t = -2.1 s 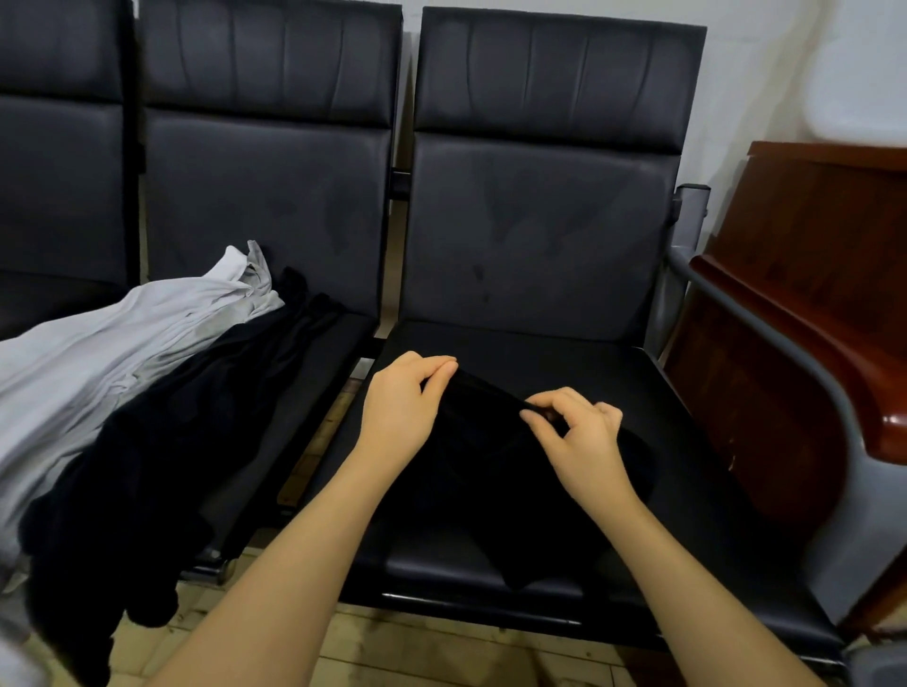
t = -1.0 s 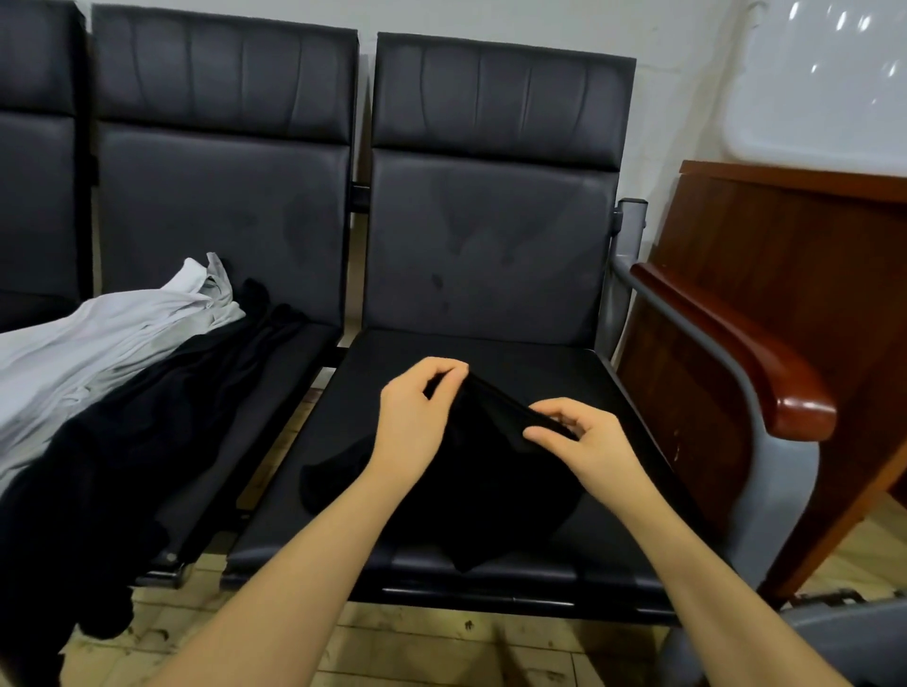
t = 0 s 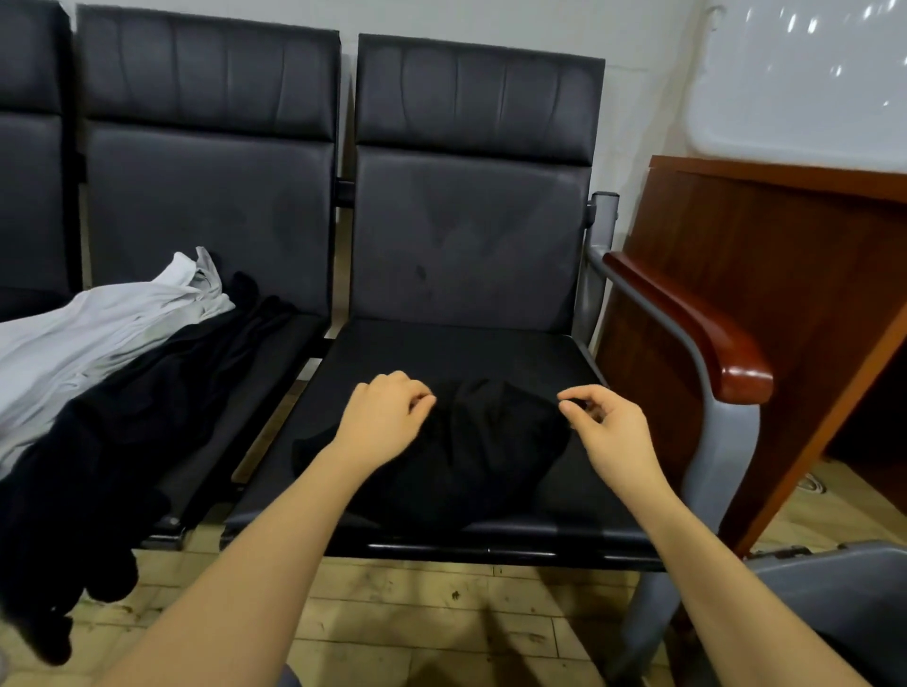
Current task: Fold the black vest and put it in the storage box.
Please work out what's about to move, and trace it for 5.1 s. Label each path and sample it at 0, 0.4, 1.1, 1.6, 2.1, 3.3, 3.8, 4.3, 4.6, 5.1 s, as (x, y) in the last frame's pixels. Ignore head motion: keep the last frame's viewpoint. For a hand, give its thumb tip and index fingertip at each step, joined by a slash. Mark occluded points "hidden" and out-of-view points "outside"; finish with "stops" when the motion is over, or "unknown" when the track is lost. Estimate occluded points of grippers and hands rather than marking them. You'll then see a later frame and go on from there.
black vest: (453, 453) (440, 457) (433, 451) (490, 469) (486, 468) (464, 487) (448, 496) (455, 484) stops
left hand: (433, 392)/(434, 391) (407, 420)/(405, 397) (418, 363)/(418, 328) (489, 382)/(496, 373) (484, 413)/(491, 409) (421, 370)/(426, 357) (429, 368)/(430, 351) (421, 387)/(428, 379) (417, 380)/(426, 365) (406, 354)/(418, 341)
right hand: (561, 403)/(555, 394) (512, 401)/(503, 402) (438, 383)/(435, 381) (551, 402)/(548, 399) (518, 424)/(519, 428) (505, 411)/(513, 412) (410, 403)/(424, 385) (475, 380)/(468, 381) (489, 380)/(484, 382) (513, 398)/(493, 379)

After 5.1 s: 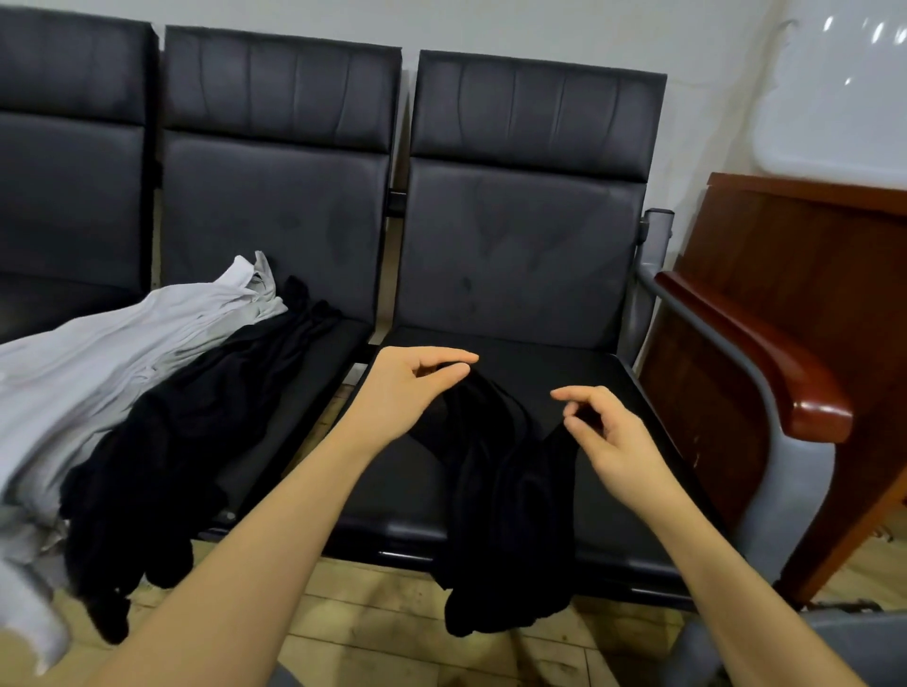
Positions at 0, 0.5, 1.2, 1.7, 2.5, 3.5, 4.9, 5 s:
black vest: (503, 503) (519, 495) (538, 360) (541, 405) (519, 442) (534, 391) (487, 504) (489, 510)
left hand: (464, 367)/(477, 354) (469, 334)/(481, 324) (489, 55)/(499, 44) (439, 79)/(472, 87) (431, 312)/(422, 292) (398, 190)/(387, 191) (384, 332)/(375, 333) (381, 358)/(374, 359)
right hand: (567, 417)/(549, 396) (590, 387)/(592, 381) (806, 41)/(807, 51) (827, 102)/(770, 113) (668, 330)/(679, 324) (783, 217)/(772, 228) (641, 361)/(644, 360) (619, 381)/(623, 380)

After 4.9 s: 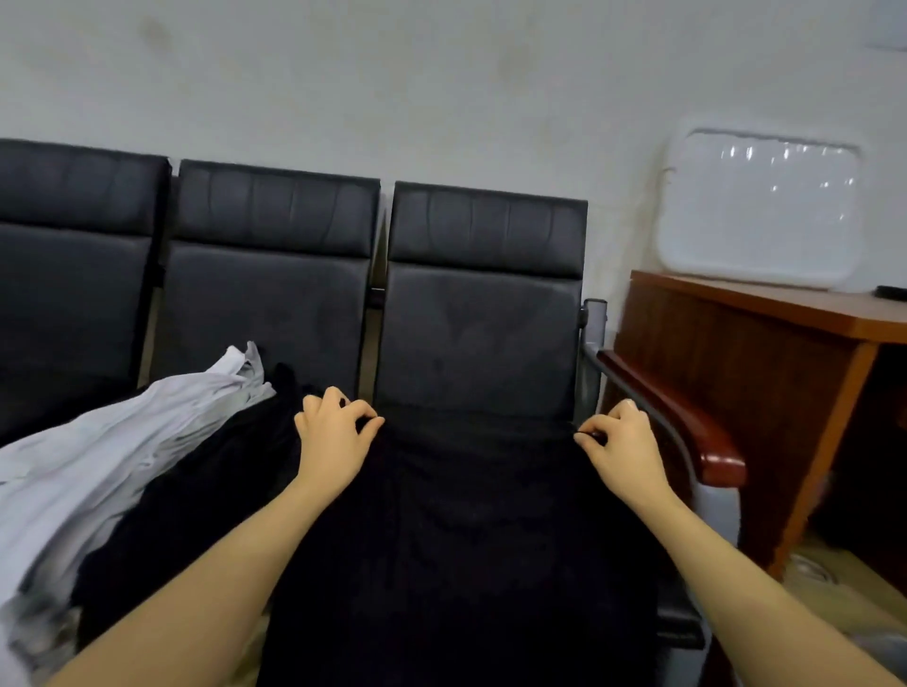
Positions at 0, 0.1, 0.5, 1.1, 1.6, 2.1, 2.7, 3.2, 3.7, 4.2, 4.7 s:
black vest: (468, 559) (469, 567) (464, 586) (470, 591) (464, 595) (468, 569) (486, 486) (486, 511) (479, 537) (478, 528) (470, 519)
left hand: (378, 416)/(370, 417) (373, 438)/(366, 439) (376, 476)/(370, 476) (374, 478)/(372, 480) (388, 481)/(388, 485) (403, 449)/(403, 452) (426, 375)/(420, 377) (405, 416)/(398, 420) (380, 487)/(361, 527) (455, 536)/(439, 502) (409, 481)/(389, 461)
right hand: (580, 431)/(582, 429) (567, 448)/(570, 447) (540, 482)/(543, 484) (555, 507)/(553, 509) (557, 497)/(551, 497) (537, 462)/(538, 464) (552, 390)/(554, 391) (576, 430)/(572, 433) (583, 519)/(580, 524) (528, 533)/(532, 507) (500, 494)/(500, 473)

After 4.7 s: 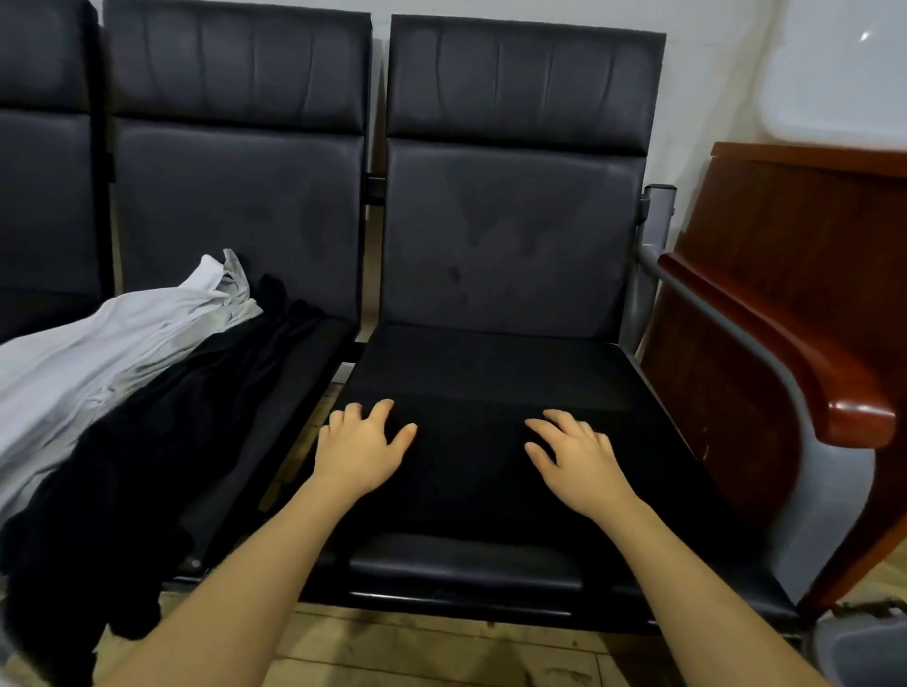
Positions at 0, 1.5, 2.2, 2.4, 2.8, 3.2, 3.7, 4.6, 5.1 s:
black vest: (489, 467) (557, 478) (586, 481) (562, 478) (547, 461) (528, 457) (522, 466) (541, 481) (534, 483)
left hand: (411, 421)/(388, 394) (576, 400)/(582, 366) (544, 407)/(547, 390) (532, 426)/(536, 406) (518, 414)/(523, 397) (505, 409)/(499, 388) (499, 461)/(496, 424) (537, 499)/(531, 452) (526, 496)/(516, 454)
right hand: (528, 438)/(528, 411) (589, 455)/(582, 437) (621, 416)/(623, 403) (605, 417)/(631, 406) (603, 404)/(614, 375) (564, 411)/(569, 397) (518, 442)/(526, 413) (560, 437)/(559, 404) (578, 494)/(583, 465)

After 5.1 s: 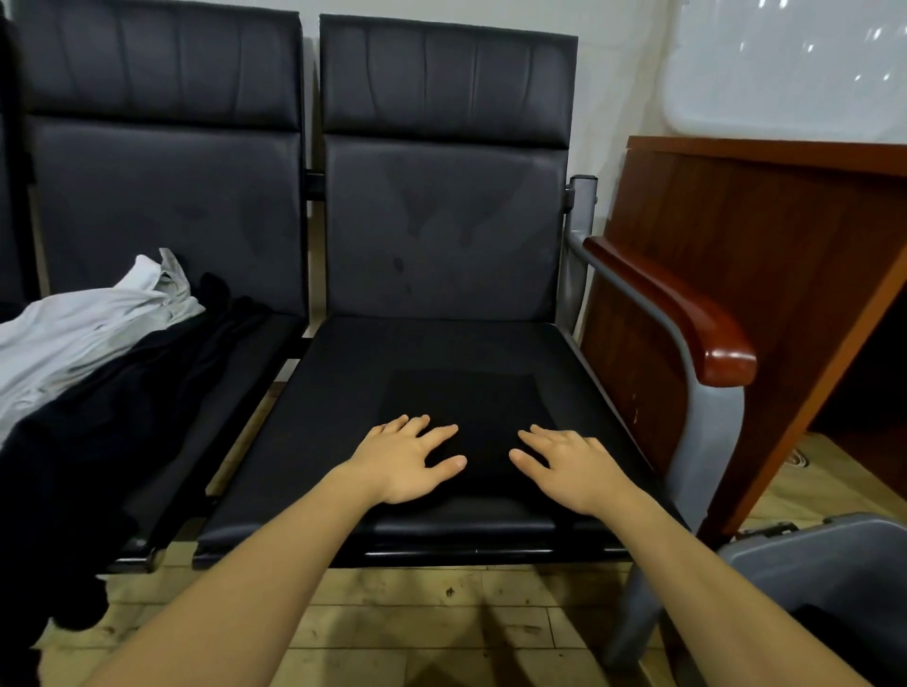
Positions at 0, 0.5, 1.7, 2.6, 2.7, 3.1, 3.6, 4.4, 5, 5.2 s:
black vest: (465, 439) (463, 446) (748, 439) outside outside outside outside hidden hidden hidden
black vest: (92, 432) (92, 432) (92, 432) (92, 432) (92, 432) (92, 432) (92, 432) (92, 432) (92, 432) (89, 450)
left hand: (462, 455)/(455, 421) (405, 415)/(394, 387) (670, 363)/(677, 333) outside outside outside (870, 531)/(873, 495) (278, 380)/(284, 350) (74, 422)/(70, 392) (66, 415)/(61, 381)
right hand: (510, 450)/(517, 427) (527, 427)/(532, 396) (801, 403)/(788, 369) outside outside outside outside (355, 358)/(355, 341) (131, 413)/(153, 379) (155, 393)/(149, 364)

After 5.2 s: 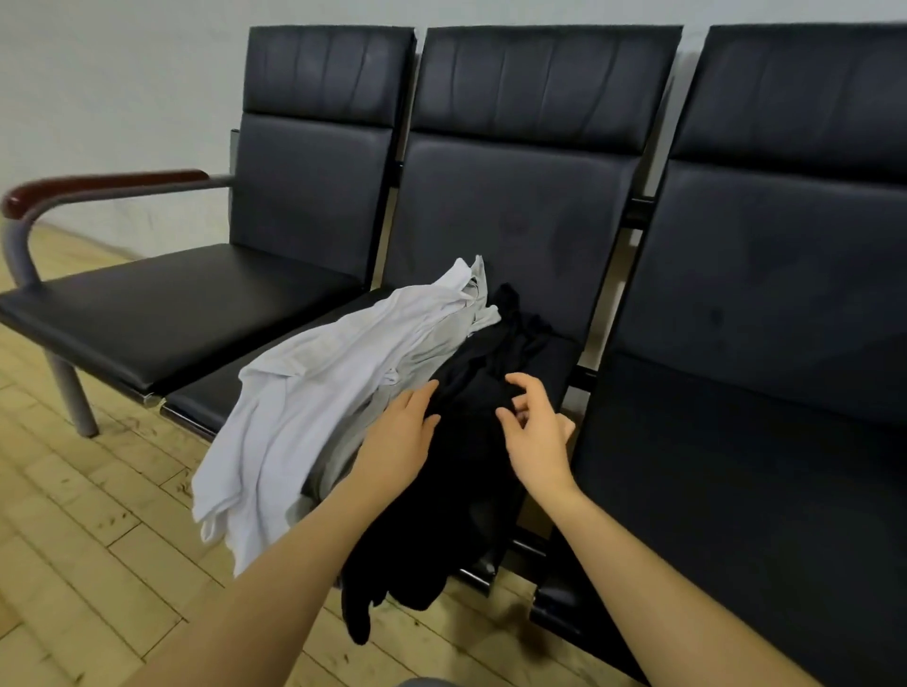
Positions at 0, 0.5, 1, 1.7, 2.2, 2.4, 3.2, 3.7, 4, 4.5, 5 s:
black vest: (456, 453) (506, 458) (483, 455) (455, 423) (531, 341) (689, 332) outside (811, 560) (803, 536) (781, 533) (858, 548)
left hand: (438, 411)/(434, 377) (491, 428)/(484, 394) (467, 438)/(461, 412) (437, 266)/(436, 280) (568, 127)/(560, 136) (702, 139)/(687, 130) (858, 459)/(841, 431) (768, 511)/(761, 475) (772, 486)/(766, 464) (731, 503)/(715, 472) (762, 460)/(764, 461)
right hand: (501, 410)/(501, 381) (591, 417)/(570, 398) (552, 415)/(548, 412) (556, 268)/(546, 265) (749, 156)/(741, 145) outside outside (875, 530)/(835, 502) (881, 502)/(838, 503) (821, 500)/(814, 501) outside

